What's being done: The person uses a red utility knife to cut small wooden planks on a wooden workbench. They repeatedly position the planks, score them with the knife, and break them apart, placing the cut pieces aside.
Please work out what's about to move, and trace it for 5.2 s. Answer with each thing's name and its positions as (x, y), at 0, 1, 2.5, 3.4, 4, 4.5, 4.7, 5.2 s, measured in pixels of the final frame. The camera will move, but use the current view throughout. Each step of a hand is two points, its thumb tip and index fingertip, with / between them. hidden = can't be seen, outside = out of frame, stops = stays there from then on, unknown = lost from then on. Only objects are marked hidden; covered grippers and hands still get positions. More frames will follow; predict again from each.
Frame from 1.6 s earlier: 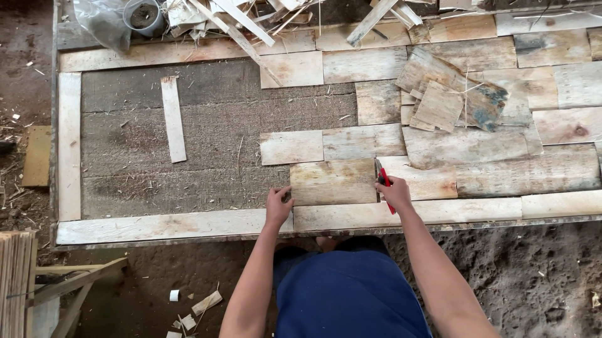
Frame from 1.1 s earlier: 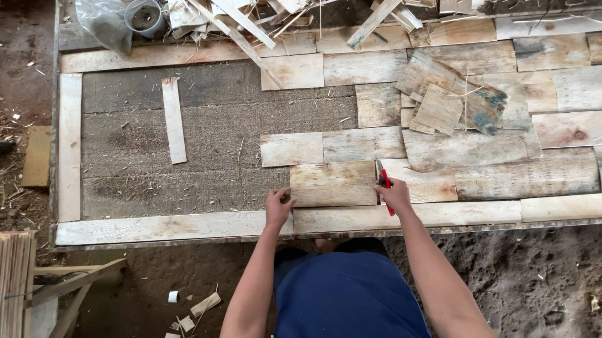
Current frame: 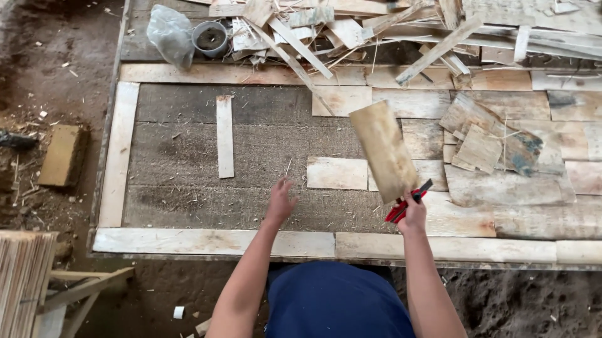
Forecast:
red utility knife: (407, 202) (434, 208) (442, 204) (427, 201) (354, 184) (285, 184) (287, 185) (279, 151)
yellowish wide wooden plank: (384, 150) (416, 159) (419, 158) (402, 155) (326, 136) (255, 151) (254, 153) (249, 147)
thin curved wood sliver: (288, 168) (288, 168) (288, 168) (283, 167) (287, 128) (291, 95) stops
left hand: (298, 197)/(296, 182) (317, 203)/(314, 181) (330, 191)/(330, 157) (286, 173)/(280, 172) (264, 110)/(263, 111) (250, 168)/(242, 161) (248, 171)/(239, 164) (262, 171)/(258, 145)
right hand: (406, 188)/(409, 193) (436, 194)/(437, 200) (442, 191)/(443, 199) (425, 187)/(428, 195) (341, 177)/(352, 178) (271, 175)/(278, 179) (275, 181)/(280, 178) (267, 148)/(275, 155)

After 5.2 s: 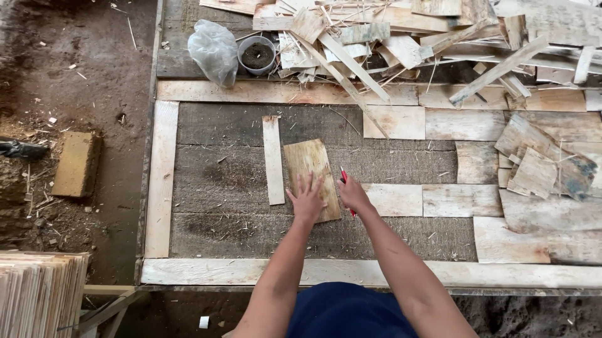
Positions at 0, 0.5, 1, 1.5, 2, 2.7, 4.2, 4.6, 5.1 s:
red utility knife: (346, 186) (332, 167) (333, 180) (336, 186) (338, 192) (341, 205) (349, 230) (343, 185) (334, 166)
right hand: (335, 183)/(339, 188) (326, 173)/(335, 174) (326, 188)/(334, 189) (326, 201)/(334, 202) (328, 208)/(338, 205) (332, 218)/(337, 220) (342, 239)/(344, 248) (338, 191)/(344, 196) (327, 172)/(334, 176)

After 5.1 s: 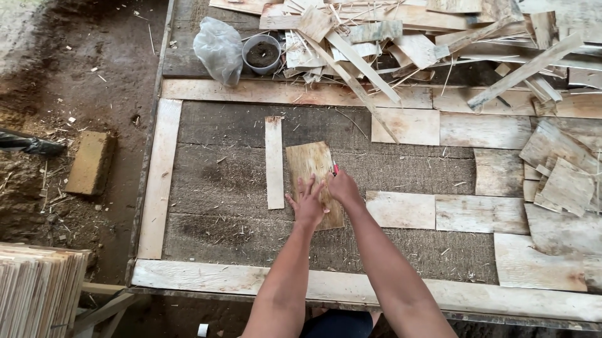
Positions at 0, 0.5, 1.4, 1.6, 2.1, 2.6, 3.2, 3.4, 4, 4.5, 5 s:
red utility knife: (336, 170) (337, 180) (340, 199) (341, 202) (343, 213) (345, 218) (345, 224) (347, 226) (347, 240) (358, 221) (356, 192)
right hand: (327, 176)/(336, 181) (326, 191)/(333, 194) (328, 213)/(335, 216) (328, 215)/(337, 218) (330, 225)/(339, 229) (334, 228)/(343, 231) (335, 234)/(343, 237) (335, 236)/(344, 240) (338, 249)/(347, 252) (349, 229)/(353, 233) (347, 205)/(352, 205)

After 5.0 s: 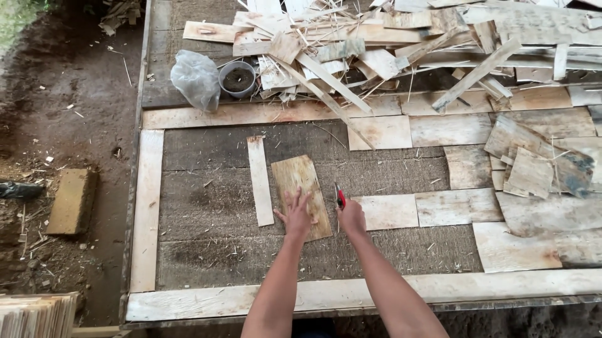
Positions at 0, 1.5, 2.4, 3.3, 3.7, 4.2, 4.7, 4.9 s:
red utility knife: (340, 198) (379, 231) (498, 257) (508, 258) (504, 255) stops
yellowish wide wooden plank: (301, 198) (322, 208) (412, 245) (433, 249) stops
left hand: (316, 217)/(310, 193) (271, 236)/(276, 215) (378, 250)/(365, 242) (407, 260)/(394, 249) (408, 264)/(395, 250) stops
right hand: (333, 211)/(338, 211) (364, 235)/(368, 227) (480, 259)/(480, 253) (498, 262)/(493, 254) (494, 260)/(490, 251) stops

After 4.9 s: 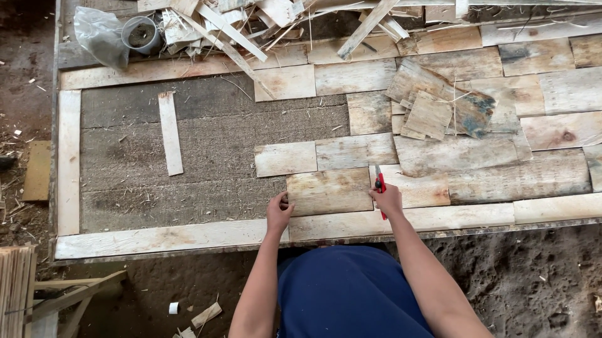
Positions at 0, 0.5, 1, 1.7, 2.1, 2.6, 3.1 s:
red utility knife: (380, 189) (382, 189) (411, 181) (411, 176) (397, 180) (350, 188) (313, 199)
left hand: (294, 205)/(286, 192) (292, 204)/(286, 192) (286, 203)/(285, 195) (268, 209)/(274, 200) (281, 229)/(279, 217) (232, 218)/(231, 212) (179, 196)/(170, 189)
right hand: (371, 193)/(371, 191) (372, 192)/(373, 193) (401, 175)/(398, 180) (407, 168)/(403, 172) (391, 173)/(388, 176) (341, 184)/(341, 186) (303, 196)/(305, 196)

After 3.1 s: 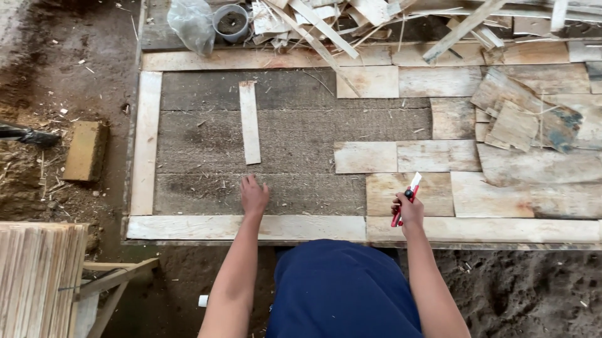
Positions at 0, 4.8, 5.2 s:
red utility knife: (406, 199) (561, 102) (548, 133)
narrow pale wooden strip: (249, 122) (342, 160) (345, 154)
left hand: (264, 185)/(255, 177) (370, 196)/(373, 189) (373, 190)/(375, 182)
right hand: (396, 195)/(396, 196) (544, 112)/(546, 114) (528, 141)/(540, 146)

